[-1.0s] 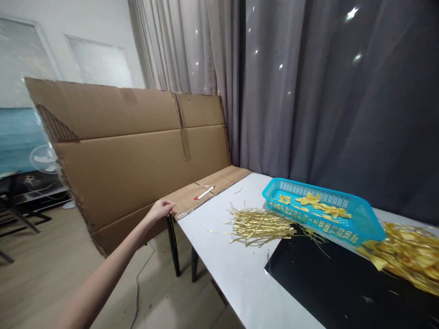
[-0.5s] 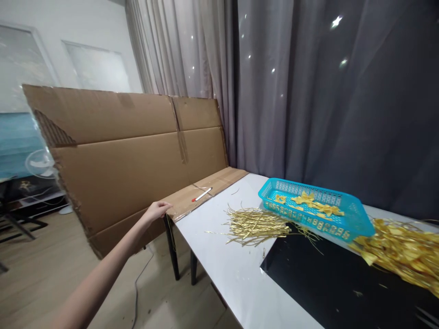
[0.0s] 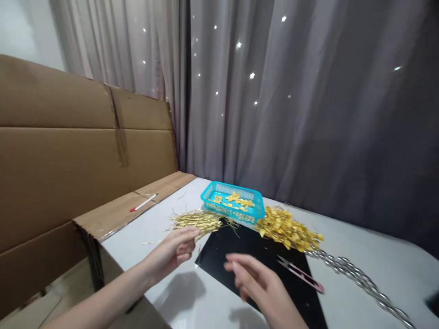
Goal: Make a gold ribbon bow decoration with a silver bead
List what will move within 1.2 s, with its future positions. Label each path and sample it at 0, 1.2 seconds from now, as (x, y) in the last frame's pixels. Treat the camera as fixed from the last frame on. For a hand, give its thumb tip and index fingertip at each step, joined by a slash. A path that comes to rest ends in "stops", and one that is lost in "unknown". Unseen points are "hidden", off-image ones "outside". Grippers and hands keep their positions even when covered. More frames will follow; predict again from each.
needle with gold thread: (200, 236) (329, 294)
left hand: (200, 234)/(197, 239) outside
right hand: (236, 264)/(226, 263) outside

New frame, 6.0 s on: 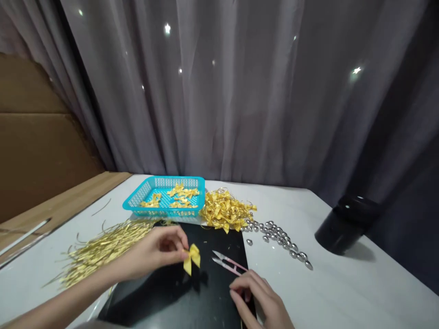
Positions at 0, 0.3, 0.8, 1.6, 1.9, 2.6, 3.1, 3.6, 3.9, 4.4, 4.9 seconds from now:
gold ribbon bow: (192, 259) outside outside outside outside outside outside outside outside outside (199, 324)
left hand: (192, 252)/(187, 250) outside/(192, 328) outside outside outside outside outside outside outside outside (199, 315)/(194, 316)

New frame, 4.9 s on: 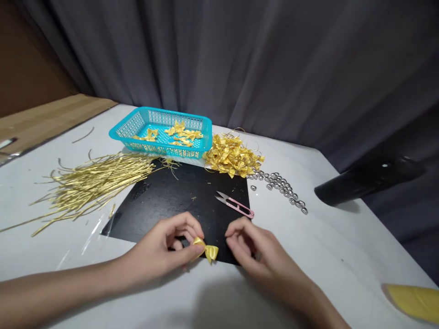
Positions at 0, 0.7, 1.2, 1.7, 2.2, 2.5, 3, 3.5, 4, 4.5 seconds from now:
gold ribbon bow: (206, 249) (205, 240) (204, 241) (203, 241) (209, 253) (207, 255) (208, 252) (206, 251) stops
needle with gold thread: (240, 242) (240, 242) (242, 258) (223, 243) (217, 245) (212, 245) (209, 244) (211, 247) (236, 253) (263, 260)
left hand: (208, 244)/(201, 242) (202, 237)/(205, 231) (201, 236)/(206, 238) (202, 234)/(201, 229) (195, 256)/(208, 267) (190, 260)/(208, 272) (195, 255)/(206, 260) (197, 238)/(201, 235) (199, 249)/(198, 253) (196, 250)/(196, 263)
right hand: (230, 240)/(229, 246) (238, 232)/(236, 232) (250, 246)/(245, 250) (230, 244)/(226, 246) (228, 242)/(224, 252) (222, 249)/(214, 263) (228, 244)/(222, 257) (223, 246)/(218, 259) (222, 251)/(218, 267) (218, 255)/(216, 274)

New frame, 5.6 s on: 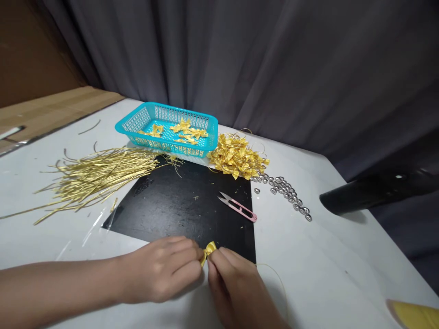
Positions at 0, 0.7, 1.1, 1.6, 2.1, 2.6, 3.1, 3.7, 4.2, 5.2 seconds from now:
gold ribbon bow: (208, 250) (209, 251) (209, 254) (208, 243) (209, 246) (207, 242) (205, 241) (210, 253) (212, 272) (206, 287)
needle with gold thread: (276, 273) (274, 273) (274, 273) (273, 277) (208, 262) (205, 253) (205, 253) (208, 258) (228, 240) (284, 242)
left hand: (196, 268)/(197, 279) (195, 259)/(196, 268) (197, 272)/(198, 285) (189, 254)/(197, 262) (183, 273)/(205, 271) (191, 270)/(183, 273) unknown
right hand: (215, 261)/(214, 284) (216, 264)/(214, 285) (215, 261)/(214, 284) (208, 262)/(205, 260) (221, 255)/(208, 251) (222, 250)/(207, 249) (219, 249)/(204, 251) (213, 243)/(211, 254) (245, 217)/(245, 223) (359, 199)/(375, 203)

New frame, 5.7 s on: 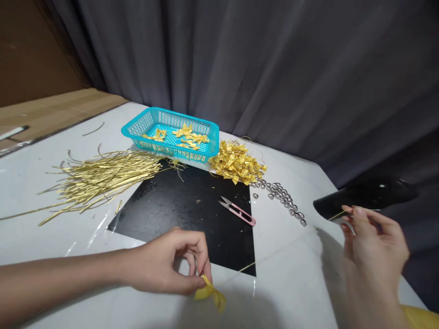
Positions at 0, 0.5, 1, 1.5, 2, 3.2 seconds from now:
gold ribbon bow: (211, 292) (214, 266) (207, 263) stops
needle with gold thread: (281, 249) (243, 252) (237, 230) stops
left hand: (205, 291)/(195, 272) (214, 262)/(202, 248) (203, 261)/(199, 257) (202, 263)/(197, 256) (203, 267)/(198, 261) (200, 269)/(197, 265)
right hand: (347, 208)/(360, 211) (249, 223)/(245, 225) (219, 265)/(210, 268) (221, 264)/(213, 266) stops

